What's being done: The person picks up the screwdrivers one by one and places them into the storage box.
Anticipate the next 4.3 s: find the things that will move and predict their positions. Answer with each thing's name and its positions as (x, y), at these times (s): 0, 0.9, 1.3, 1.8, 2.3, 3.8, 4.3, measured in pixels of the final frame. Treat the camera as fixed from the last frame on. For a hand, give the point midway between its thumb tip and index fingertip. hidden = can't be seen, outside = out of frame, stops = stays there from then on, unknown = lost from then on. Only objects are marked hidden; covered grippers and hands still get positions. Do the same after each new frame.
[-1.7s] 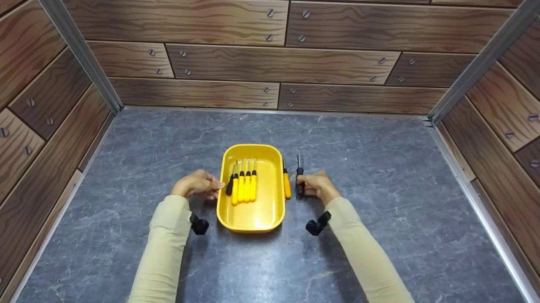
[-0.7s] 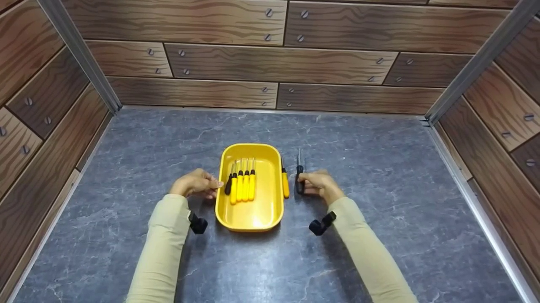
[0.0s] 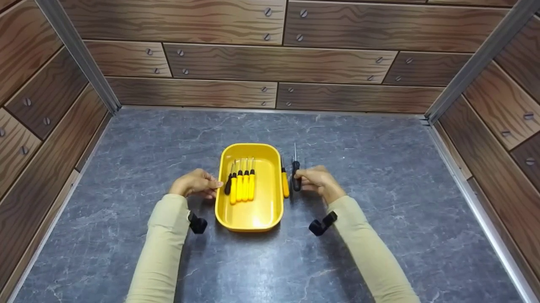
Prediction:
large black-handled screwdriver: (296, 171) (292, 169) (290, 168) (287, 168) (283, 168) (266, 172) (261, 175)
right hand: (303, 180) (298, 179) (296, 178) (293, 177) (290, 177) (273, 181) (269, 185)

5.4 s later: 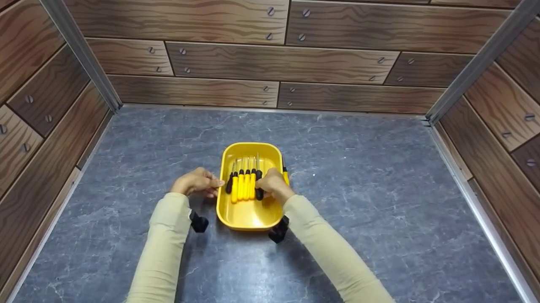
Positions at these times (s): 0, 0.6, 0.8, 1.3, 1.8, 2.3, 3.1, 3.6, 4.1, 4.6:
right hand: (268, 187) (268, 189) (267, 189) (269, 188) (268, 184) (278, 173) (299, 178) (301, 184) stops

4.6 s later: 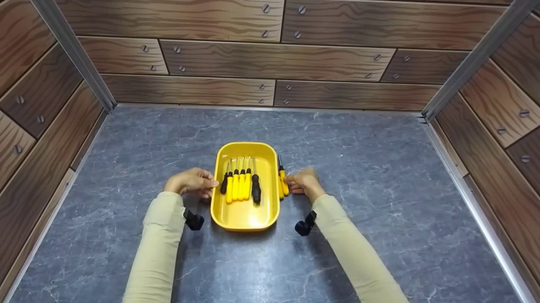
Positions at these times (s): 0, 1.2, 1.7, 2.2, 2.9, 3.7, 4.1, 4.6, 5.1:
yellow screwdriver with black collar: (283, 177) (283, 177) (285, 177) (286, 176) (289, 173) (290, 168) (288, 167) (285, 164) (282, 163)
right hand: (294, 183) (293, 184) (294, 182) (295, 182) (299, 179) (297, 176) (295, 175) (292, 173) (290, 172)

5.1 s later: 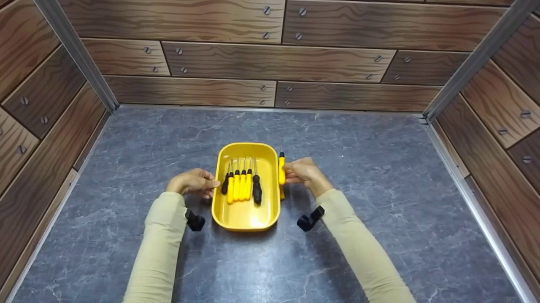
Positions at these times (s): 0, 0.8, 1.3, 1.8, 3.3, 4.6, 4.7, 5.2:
yellow screwdriver with black collar: (282, 163) (272, 165) (267, 167) (264, 170) (268, 180) stops
right hand: (290, 173) (281, 175) (277, 177) (275, 178) (273, 180) (279, 177) (279, 176) (286, 175)

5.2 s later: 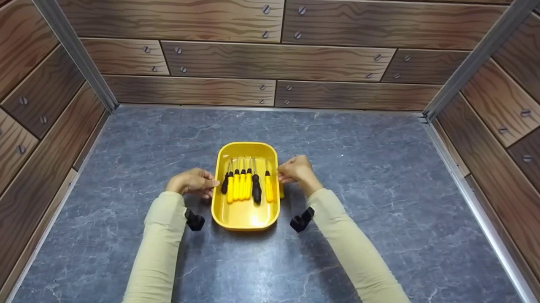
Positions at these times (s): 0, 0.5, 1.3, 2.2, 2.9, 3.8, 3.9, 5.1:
long all-yellow-handled screwdriver: (282, 189) (282, 189) (282, 189) (282, 189) (282, 181) (282, 178) (283, 177) (288, 175)
right hand: (285, 174) (287, 175) (292, 182) (291, 185) (292, 187) stops

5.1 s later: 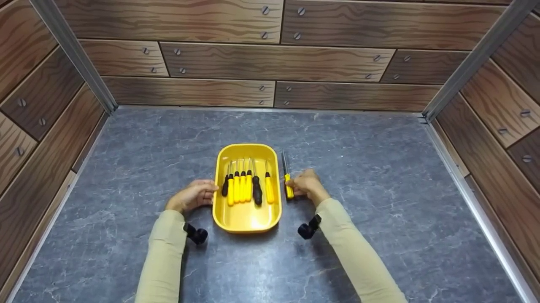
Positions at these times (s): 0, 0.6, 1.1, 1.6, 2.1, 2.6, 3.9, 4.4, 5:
long all-yellow-handled screwdriver: (288, 177) (288, 174) (288, 173) (285, 172) (282, 172) (278, 173) (268, 178) (264, 180) (262, 182)
right hand: (296, 188) (296, 186) (299, 185) (293, 183) (289, 184) (286, 185) (278, 191) (275, 189) (274, 189)

